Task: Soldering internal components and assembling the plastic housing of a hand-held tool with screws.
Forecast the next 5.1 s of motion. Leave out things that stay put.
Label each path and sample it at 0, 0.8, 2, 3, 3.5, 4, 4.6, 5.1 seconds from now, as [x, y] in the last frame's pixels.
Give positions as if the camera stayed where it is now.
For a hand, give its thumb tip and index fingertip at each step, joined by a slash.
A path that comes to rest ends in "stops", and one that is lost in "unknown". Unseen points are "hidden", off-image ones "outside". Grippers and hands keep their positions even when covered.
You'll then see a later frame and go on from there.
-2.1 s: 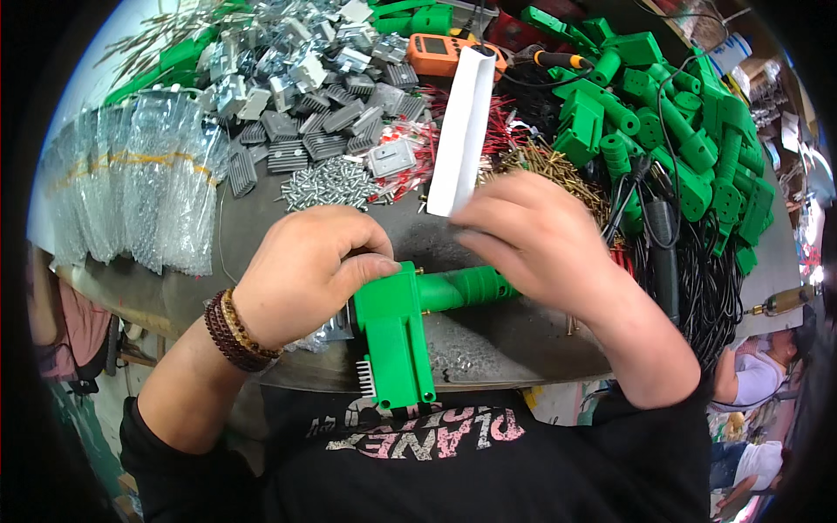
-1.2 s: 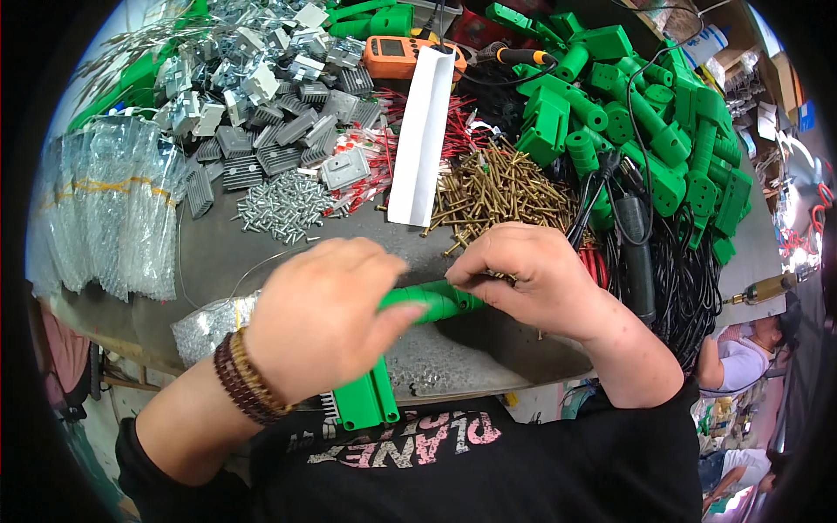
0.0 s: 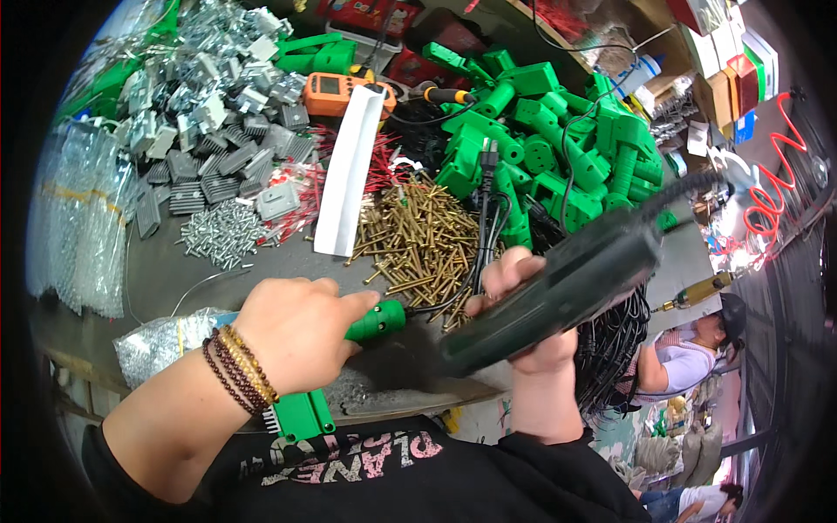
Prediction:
assembled green tool with wrapped blade and cord: [306, 403] [317, 411] [323, 411] [358, 381] [373, 374] [311, 295] [318, 366] [315, 369]
black electric screwdriver: [556, 298] [545, 276] [517, 217] [490, 408] [456, 485] [499, 440] [408, 232] [375, 220]
left hand: [347, 351]/[370, 298] [365, 349]/[382, 298] [366, 347]/[366, 304] [361, 308]/[360, 296] [373, 309]/[366, 300] [388, 313]/[381, 307] [308, 362]/[299, 319] [307, 361]/[299, 327]
right hand: [559, 339]/[519, 244] [575, 325]/[497, 227] [537, 295]/[430, 207] [488, 513]/[406, 462] outside/[369, 513] outside [498, 402]/[297, 252] [403, 392]/[248, 269]

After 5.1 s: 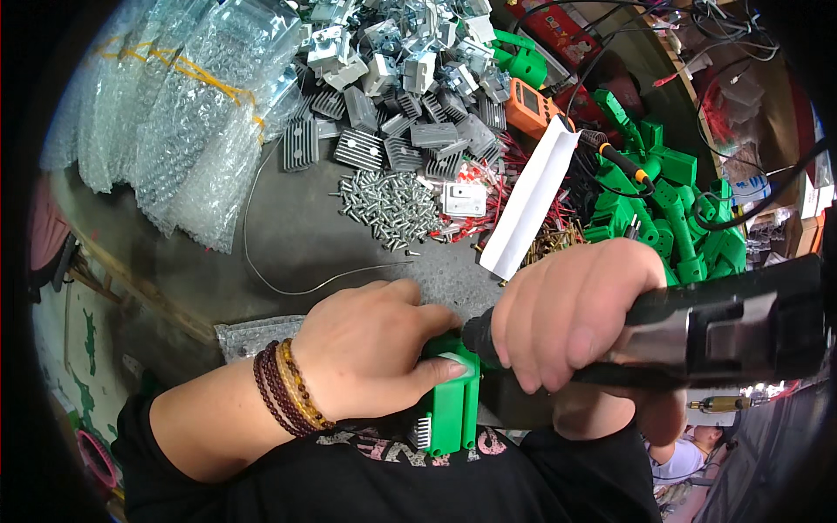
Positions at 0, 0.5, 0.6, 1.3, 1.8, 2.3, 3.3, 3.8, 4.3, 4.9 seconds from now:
assembled green tool with wrapped blade and cord: [454, 382] [453, 380] [447, 377] [436, 379] [432, 379] [439, 381] [436, 380] [441, 382] [443, 383] [436, 381]
black electric screwdriver: [654, 333] [691, 450] [659, 450] [592, 382] [581, 383] [583, 386] [601, 352] [600, 351] [595, 351] [617, 368]
left hand: [454, 375]/[443, 334] [439, 358]/[422, 330] [420, 365]/[427, 327] [385, 393]/[426, 329] [384, 392]/[423, 328] [387, 392]/[430, 326] [392, 394]/[433, 333] [395, 396]/[450, 333] [400, 393]/[452, 328] [392, 395]/[443, 318]
right hand: [657, 453]/[573, 346] [708, 498]/[705, 458] [661, 495]/[670, 455] [631, 391]/[628, 360] [618, 398]/[614, 368] [620, 409]/[626, 370] [634, 367]/[631, 336] [635, 365]/[631, 339] [629, 361]/[624, 334] [647, 413]/[651, 373]

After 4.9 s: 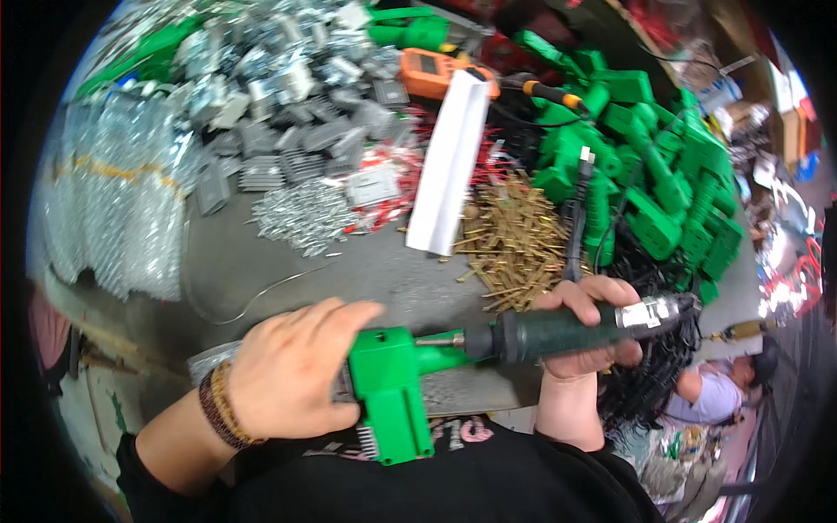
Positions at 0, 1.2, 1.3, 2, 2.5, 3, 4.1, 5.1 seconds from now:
assembled green tool with wrapped blade and cord: [387, 377] [410, 436] [537, 341] [574, 382] [171, 450] [148, 417] hidden hidden
black electric screwdriver: [575, 329] [611, 307] stops
left hand: [352, 398]/[374, 310] [321, 436]/[323, 416] [320, 428]/[294, 379] [321, 519]/[281, 443] [258, 507]/[243, 461] [137, 430]/[139, 431] [126, 223]/[92, 220] [426, 371]/[424, 359]
right hand: [644, 371]/[641, 322] [603, 222]/[605, 198] [638, 213]/[639, 190] [685, 201]/[673, 180] outside/[293, 516] unknown

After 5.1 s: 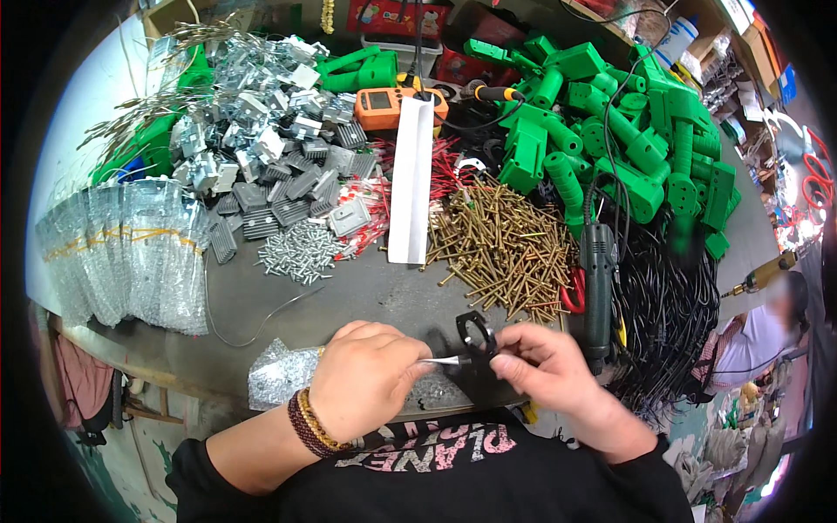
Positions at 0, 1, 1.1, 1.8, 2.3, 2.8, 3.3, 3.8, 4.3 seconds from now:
bubble-wrapped metal blade: [298, 375] [285, 369] [289, 365] [278, 366] stops
black plastic spacer ring: [476, 337] [386, 373] [388, 370] [390, 358] stops
green housing half with handle: [683, 150] [683, 150] [683, 150] [718, 220] [388, 357] [264, 399] [373, 333] [399, 369] [412, 377]
green housing half with handle: hidden hidden hidden [705, 196] [608, 191] [554, 181] stops
few long brass screws: hidden hidden hidden hidden hidden [480, 287] [498, 279] [470, 374] [486, 375]
left hand: [424, 367]/[421, 356] [395, 404]/[392, 344] [400, 403]/[397, 341] [418, 405]/[422, 340] [408, 338]/[397, 347] [202, 362]/[236, 308] [334, 379]/[326, 325] [382, 410]/[349, 377] [397, 415]/[353, 387]
right hand: [495, 364]/[490, 347] [622, 265]/[622, 262] [678, 222]/[694, 212] [742, 213]/[734, 186] [632, 226]/[626, 187] [489, 301]/[485, 290] [488, 299]/[483, 274] [469, 392]/[473, 363] [456, 388]/[464, 359]

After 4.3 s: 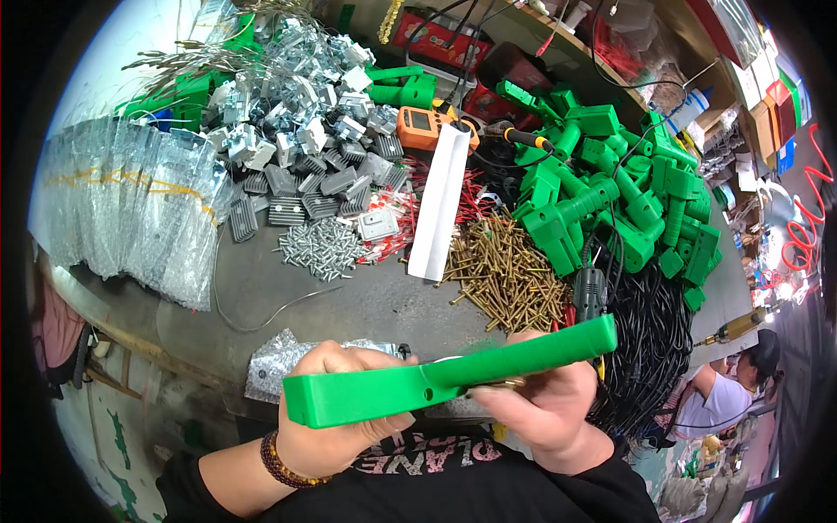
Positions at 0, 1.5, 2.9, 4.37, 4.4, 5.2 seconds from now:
black electric screwdriver: [591, 303] [591, 303] [658, 340] [568, 375] [567, 375] [576, 391]
bubble-wrapped metal blade: [290, 361] [315, 369] [326, 380] stops
black plastic spacer ring: [404, 350] [407, 376] hidden hidden hidden hidden
green housing half with handle: [432, 382] [451, 363] [431, 367] [436, 369] stops
left hand: [414, 418]/[372, 388] [403, 409]/[402, 344] [437, 418]/[442, 362] [434, 402]/[439, 360] stops
right hand: [473, 394]/[485, 368] [507, 380]/[485, 359] [651, 359]/[657, 319] [591, 395]/[590, 356] [590, 396]/[591, 355] [592, 444]/[614, 399]

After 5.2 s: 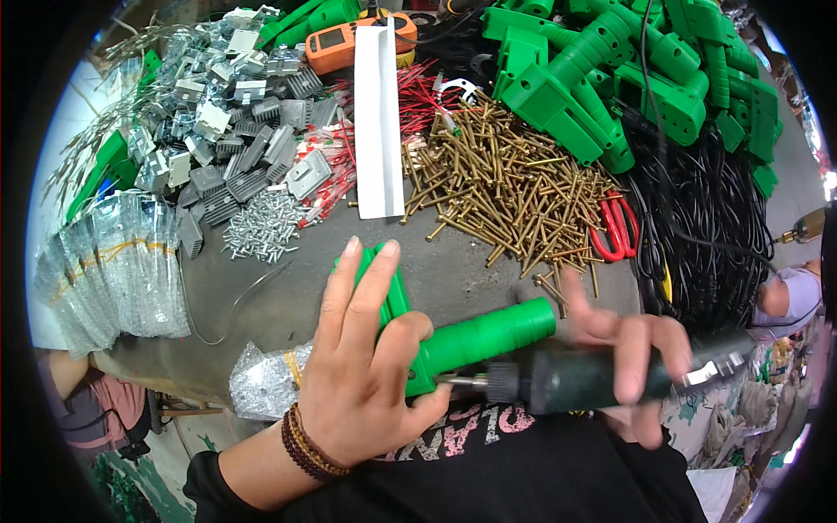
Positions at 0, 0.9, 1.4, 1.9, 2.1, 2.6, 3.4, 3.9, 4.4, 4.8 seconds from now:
black electric screwdriver: [617, 375] [611, 276] [608, 275] [594, 271] [589, 268] [633, 316] [631, 230] stops
bubble-wrapped metal blade: [286, 378] [316, 379] [321, 377] [325, 369] [323, 372] [324, 379] [301, 377] stops
black plastic spacer ring: hidden hidden [362, 379] [355, 356] [350, 358] [352, 359] hidden hidden hidden [355, 376]
green housing half with handle: [418, 346] [394, 338] [393, 337] [390, 333] [385, 335] [391, 339] [393, 353] stops
white strip of green stickers: [378, 120] [378, 120] [378, 120] [378, 120] [378, 120] [378, 120] [389, 257] [393, 328] [370, 345] [230, 224]
left hand: [428, 374]/[413, 324] [369, 363]/[343, 250] [368, 362]/[340, 252] [382, 409]/[345, 247] [383, 409]/[346, 245] [383, 407]/[358, 257] [281, 285]/[342, 176] [343, 368]/[337, 318] [349, 375]/[342, 354] [336, 367]/[290, 306]
right hand: [644, 442]/[682, 379] [689, 291]/[659, 205] [684, 282]/[657, 205] [676, 279]/[643, 220] [671, 277]/[641, 217] [720, 376]/[724, 291] [560, 276]/[575, 229] [449, 335]/[438, 303] [383, 362]/[360, 360] [411, 297]/[410, 276]

